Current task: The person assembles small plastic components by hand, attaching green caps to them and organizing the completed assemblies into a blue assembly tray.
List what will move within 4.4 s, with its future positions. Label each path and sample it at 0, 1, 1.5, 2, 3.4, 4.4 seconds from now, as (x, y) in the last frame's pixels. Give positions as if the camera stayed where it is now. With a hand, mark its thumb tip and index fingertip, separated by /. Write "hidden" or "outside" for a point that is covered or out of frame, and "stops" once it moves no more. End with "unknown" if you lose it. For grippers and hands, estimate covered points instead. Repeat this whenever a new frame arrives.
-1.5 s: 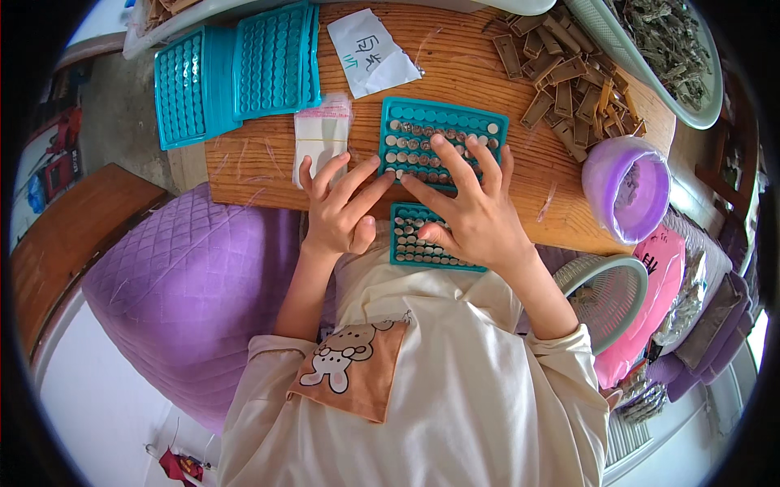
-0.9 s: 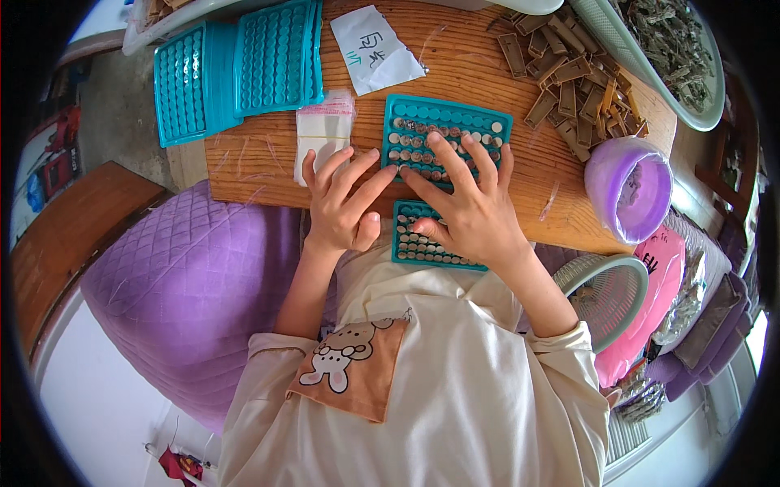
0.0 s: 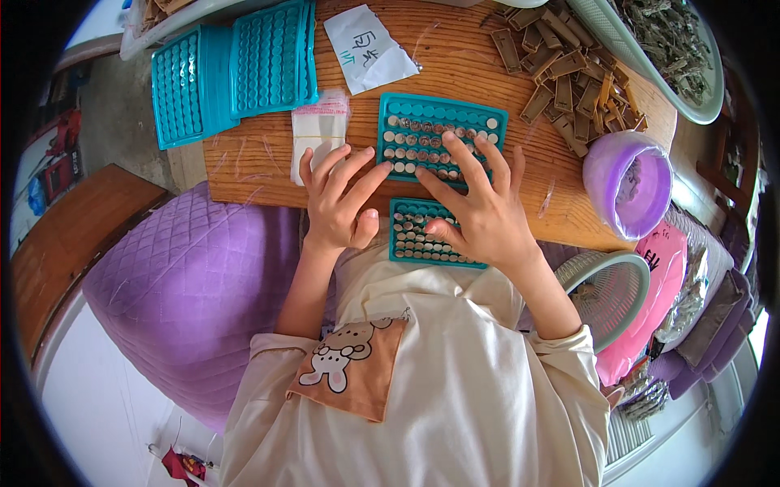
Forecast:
silver button cell: hidden hidden hidden hidden (470, 152) (392, 102)
left hand: (373, 205)/(385, 169) (376, 205)/(383, 166) (376, 203)/(384, 165) (375, 203)/(384, 166) (395, 198)/(399, 181) (363, 183)/(366, 169)
right hand: (423, 225)/(433, 179) (441, 229)/(452, 182) (451, 229)/(461, 183) (467, 227)/(478, 183) (474, 164)/(475, 154) (401, 99)/(400, 95)

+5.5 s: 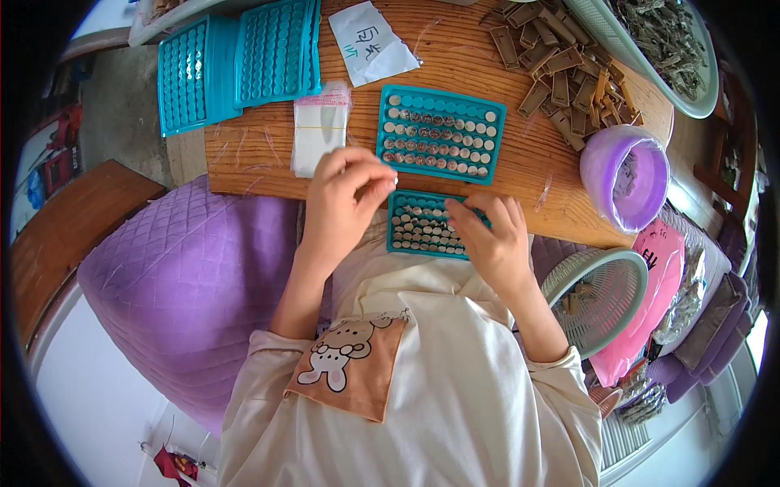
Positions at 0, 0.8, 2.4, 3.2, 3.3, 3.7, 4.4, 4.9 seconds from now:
silver button cell: (395, 180) (407, 103) stops
silver button cell: hidden (445, 219) (418, 101) stops
silver button cell: hidden hidden hidden hidden hidden hidden (406, 206) (432, 102)
left hand: (390, 183)/(387, 177) (400, 102)/(399, 94) (352, 124)/(379, 100) (369, 155)/(385, 137) (380, 185)/(389, 173) (391, 217)/(404, 207) (396, 209)/(401, 202) (424, 101)/(423, 95)
right hand: (462, 221)/(456, 206) (459, 222)/(454, 212) (428, 96)/(428, 87) (453, 152)/(458, 146) (452, 192)/(454, 188) (454, 221)/(443, 207) (451, 216)/(448, 208) (451, 217)/(451, 210)

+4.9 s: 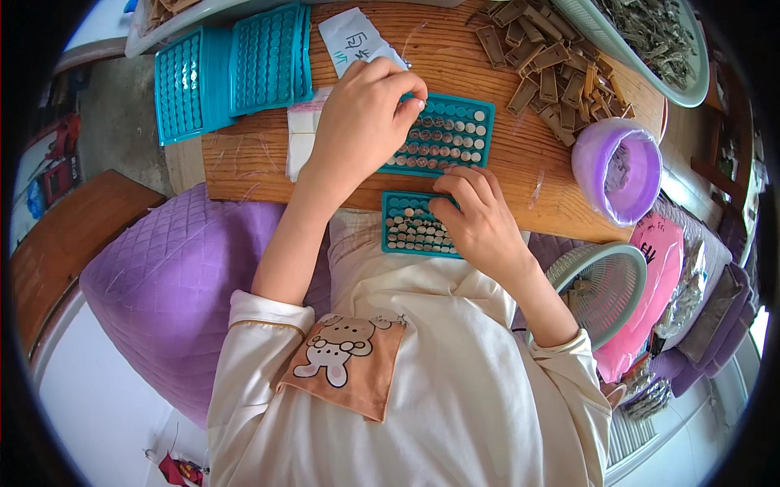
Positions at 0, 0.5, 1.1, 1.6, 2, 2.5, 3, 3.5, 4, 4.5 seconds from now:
silver button cell: hidden (438, 208) (429, 108) stops
silver button cell: hidden hidden hidden hidden hidden hidden (418, 212) (458, 109) (438, 106) (439, 108)
left hand: (415, 103)/(414, 97) (412, 103)/(412, 96) (403, 94)/(404, 81) (355, 125)/(357, 113) (355, 154)/(363, 142) (398, 219)/(408, 206) (399, 218)/(408, 204) (397, 223)/(408, 213) (396, 226)/(410, 213) (394, 230)/(409, 216)
right hand: (445, 217)/(445, 209) (451, 206)/(454, 201) (442, 101)/(437, 96) (440, 102)/(439, 84) (453, 112)/(455, 93) (437, 225)/(429, 206) (431, 218)/(428, 209) (467, 108)/(467, 102) (450, 102)/(450, 95) (480, 111)/(452, 90)

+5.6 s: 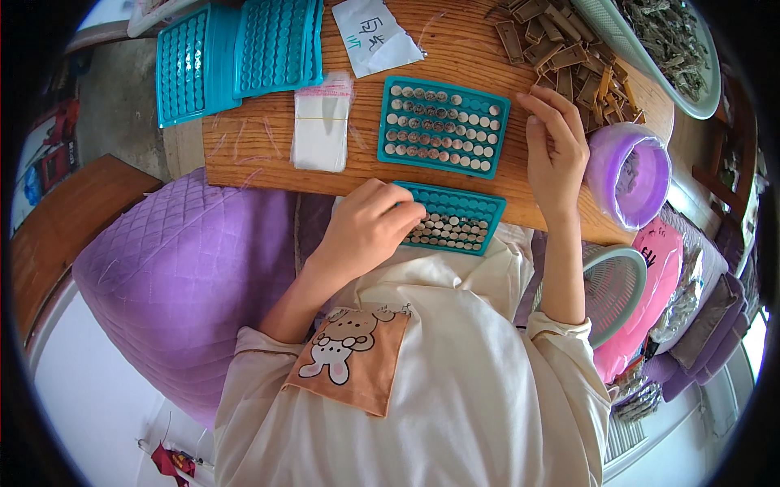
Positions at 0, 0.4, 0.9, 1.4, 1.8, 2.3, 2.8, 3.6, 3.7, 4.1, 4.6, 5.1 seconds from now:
silver button cell: (423, 217) (471, 106) stops
silver button cell: hidden hidden hidden hidden hidden hidden hidden hidden hidden (408, 213) (479, 111) (481, 103)
silver button cell: hidden hidden hidden hidden hidden hidden hidden hidden hidden hidden (426, 219) (464, 203)
left hand: (409, 217)/(416, 213) (465, 108)/(463, 98) (461, 97)/(459, 90) (392, 80)/(417, 70) (413, 127)/(433, 95) (422, 128)/(437, 101) (413, 126)/(428, 102) (388, 220)/(409, 206) (387, 219)/(410, 207) (392, 220)/(405, 214) (466, 112)/(464, 103) (473, 101)/(470, 95)
right hand: (537, 117)/(523, 97) (548, 123)/(539, 109) (545, 126)/(535, 114) (539, 123)/(532, 109) (461, 126)/(461, 93) (480, 131)/(469, 98) (493, 121)/(483, 100) (477, 224)/(472, 210) (471, 224)/(465, 208) (436, 227)/(427, 210) (439, 228)/(434, 215) (471, 207)/(475, 198)

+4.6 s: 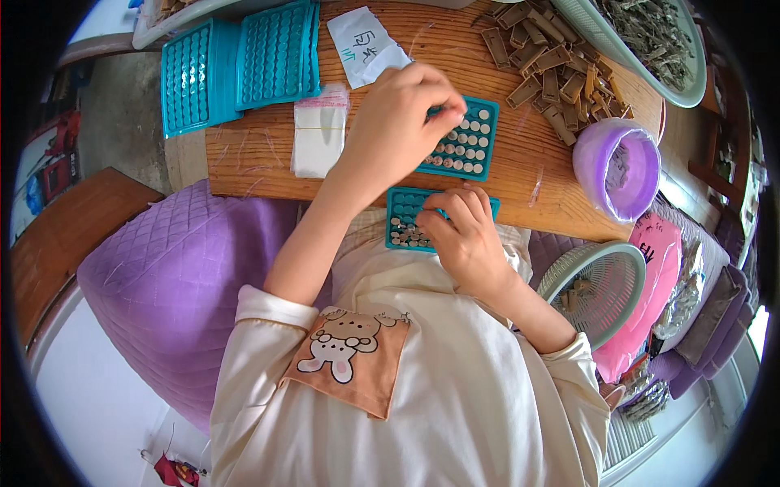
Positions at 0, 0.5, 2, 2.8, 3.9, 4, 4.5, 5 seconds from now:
silver button cell: (419, 223) (456, 204) (477, 113) stops
left hand: (451, 116)/(449, 108) (460, 107)/(456, 101) (358, 95)/(358, 87) (367, 108)/(378, 98) (375, 124)/(403, 107) (372, 128)/(398, 109) (346, 212)/(359, 208) (362, 227)/(375, 213)
right hand: (433, 232)/(427, 219) (461, 209)/(464, 199) (485, 116)/(487, 108) (475, 155)/(479, 124) (474, 159)/(479, 127) (474, 158)/(480, 127) (488, 147)/(484, 114) (500, 155)/(490, 117)

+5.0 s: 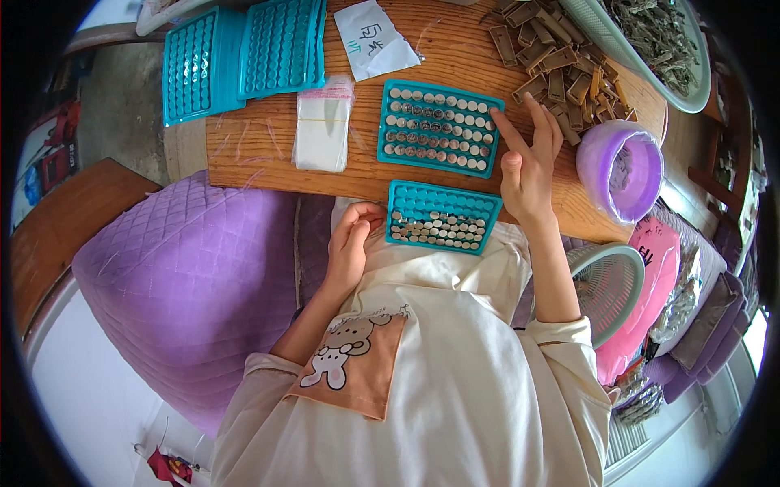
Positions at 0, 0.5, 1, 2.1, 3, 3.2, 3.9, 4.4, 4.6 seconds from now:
teal tray partly filled with button cells: (441, 218) (441, 218) (439, 217) (440, 137) (440, 138) (440, 137) (443, 130) stops
left hand: (364, 221)/(377, 208) (378, 221)/(394, 207) (382, 224)/(383, 207) (376, 147)/(377, 123) (379, 144)/(380, 92) (377, 139)/(387, 92) (386, 118)/(397, 83) outside outside
right hand: (508, 153)/(498, 116) (501, 250)/(504, 234) (490, 242)/(493, 217) (499, 165)/(501, 144) (495, 167)/(502, 141) (495, 166)/(502, 141) (525, 174)/(537, 135) (670, 44)/(668, 33) (648, 8)/outside

